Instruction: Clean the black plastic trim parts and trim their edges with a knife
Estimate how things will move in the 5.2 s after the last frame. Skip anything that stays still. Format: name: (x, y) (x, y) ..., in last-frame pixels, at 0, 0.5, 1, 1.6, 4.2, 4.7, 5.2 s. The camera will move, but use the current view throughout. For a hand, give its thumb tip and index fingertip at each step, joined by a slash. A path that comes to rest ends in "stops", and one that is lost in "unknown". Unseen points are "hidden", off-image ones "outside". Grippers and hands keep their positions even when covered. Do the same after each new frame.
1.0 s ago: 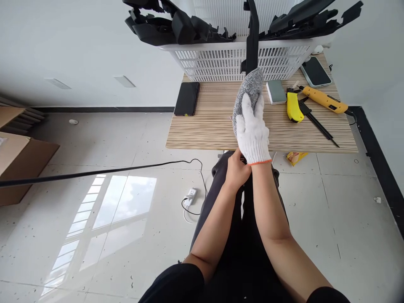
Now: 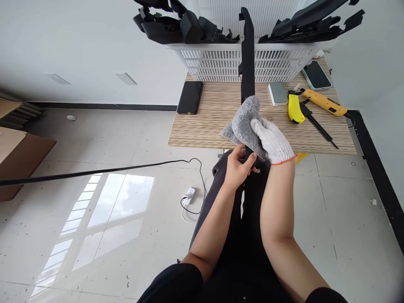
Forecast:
long black plastic trim part: (248, 84) (252, 85) (246, 85) (257, 81) (249, 91) stops
grey cleaning cloth: (245, 125) (247, 126) (242, 131) (247, 125) (242, 145) (242, 143) (240, 150)
left hand: (258, 152)/(252, 149) (258, 152)/(253, 149) (256, 152)/(251, 153) (258, 155)/(249, 141) (254, 159)/(249, 146) (256, 160)/(252, 153) (246, 155)/(247, 143)
right hand: (251, 120)/(245, 124) (253, 119)/(249, 129) (241, 139)/(241, 130) (248, 128)/(246, 123) (246, 149)/(256, 124) (254, 146)/(256, 128) (247, 154)/(252, 130)

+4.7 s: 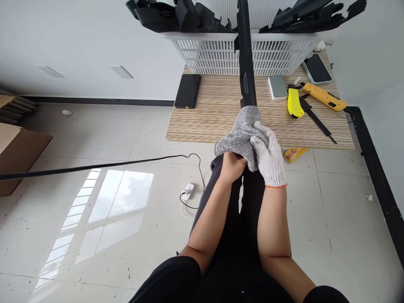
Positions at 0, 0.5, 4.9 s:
long black plastic trim part: (247, 82) (248, 83) (253, 89)
left hand: (255, 154)/(251, 147) (245, 149)/(246, 137) (252, 155)/(246, 164)
right hand: (252, 140)/(256, 122) (245, 148)/(251, 124) unknown

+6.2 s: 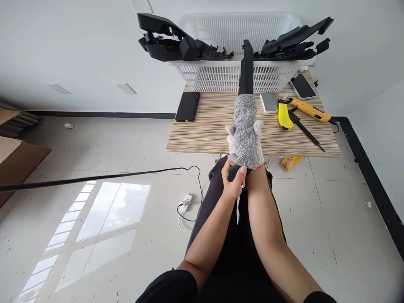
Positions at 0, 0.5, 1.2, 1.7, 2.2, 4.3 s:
long black plastic trim part: (245, 108) (247, 105) (239, 134) (237, 161) (242, 137) (243, 93)
grey cleaning cloth: (245, 131) (245, 134) (237, 143) (237, 157) (239, 171) (235, 128)
left hand: (245, 166)/(238, 172) (244, 167)/(240, 172) (236, 203)/(225, 206) (226, 258)/(211, 252) (231, 231)/(218, 229) (251, 156)/(244, 151)
right hand: (256, 118)/(229, 127) (256, 124)/(233, 129) (251, 125)/(232, 133) (247, 125)/(234, 131) (256, 163)/(229, 164) (233, 132)/(250, 108)

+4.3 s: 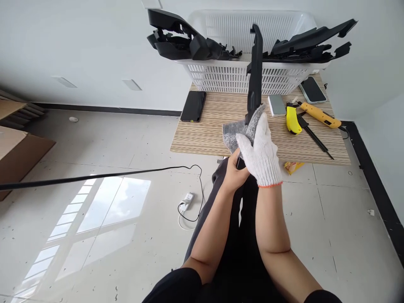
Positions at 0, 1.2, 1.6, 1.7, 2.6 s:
grey cleaning cloth: (243, 132) (252, 128) (250, 137) (244, 145) (242, 142)
left hand: (258, 162)/(251, 155) (264, 163)/(253, 162) (258, 160)/(251, 157) (257, 161)/(251, 150) (255, 155)/(251, 140)
right hand: (241, 137)/(259, 112) (241, 150)/(240, 137) (246, 149)/(243, 130) (246, 145)/(245, 119) (246, 137)/(254, 124)

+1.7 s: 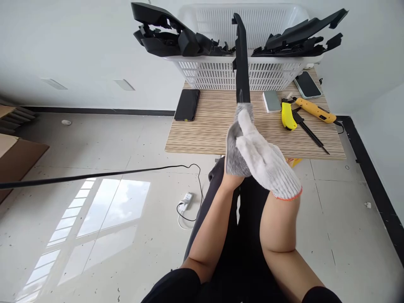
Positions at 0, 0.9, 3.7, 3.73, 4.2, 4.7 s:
grey cleaning cloth: (238, 141) (237, 139) (238, 140) (238, 144) (237, 155) (238, 146)
left hand: (252, 158)/(247, 147) (250, 151)/(246, 136) unknown
right hand: (240, 142)/(238, 115) (241, 134)/(249, 121) (225, 155)/(238, 126) (225, 157)/(240, 129) (226, 156)/(244, 133) (239, 141)/(251, 124)

